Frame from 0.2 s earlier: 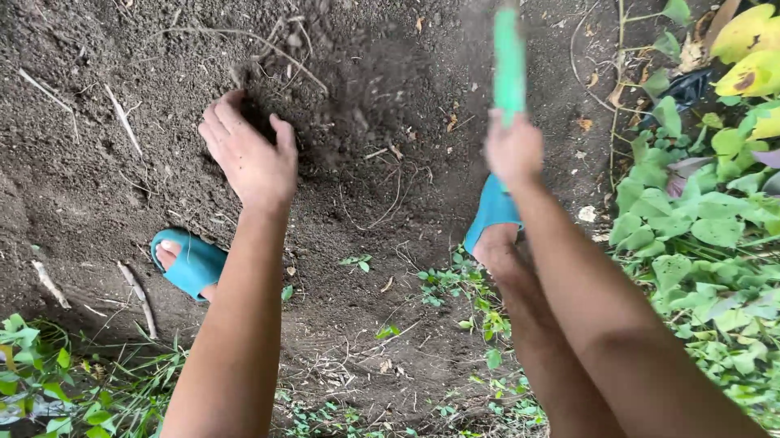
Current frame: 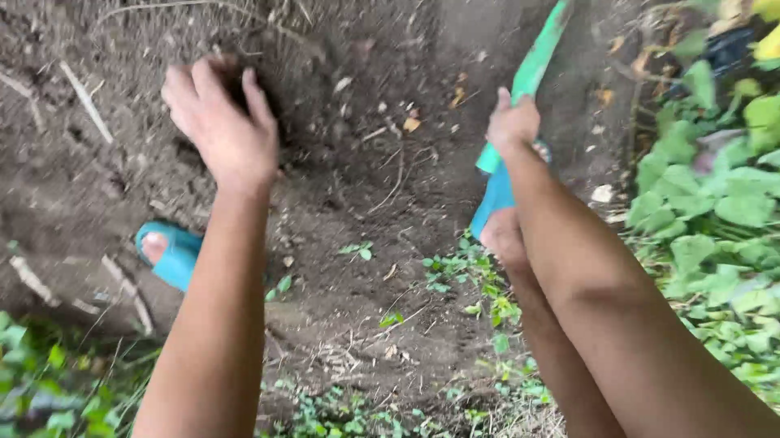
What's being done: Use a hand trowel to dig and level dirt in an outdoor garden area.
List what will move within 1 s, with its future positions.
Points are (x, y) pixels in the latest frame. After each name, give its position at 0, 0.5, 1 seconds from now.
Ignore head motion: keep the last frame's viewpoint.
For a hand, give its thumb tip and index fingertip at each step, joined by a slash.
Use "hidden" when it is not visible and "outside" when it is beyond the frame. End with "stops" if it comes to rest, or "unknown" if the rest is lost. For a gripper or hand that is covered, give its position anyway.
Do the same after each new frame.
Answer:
green hand trowel: (529, 75) (408, 113) (345, 141)
thin curved root twig: (238, 10) outside outside
left hand: (259, 80)/(233, 60) (278, 19)/outside (60, 98)/(44, 55)
right hand: (510, 95)/(523, 106) (393, 146)/(407, 154) (349, 188)/(367, 191)

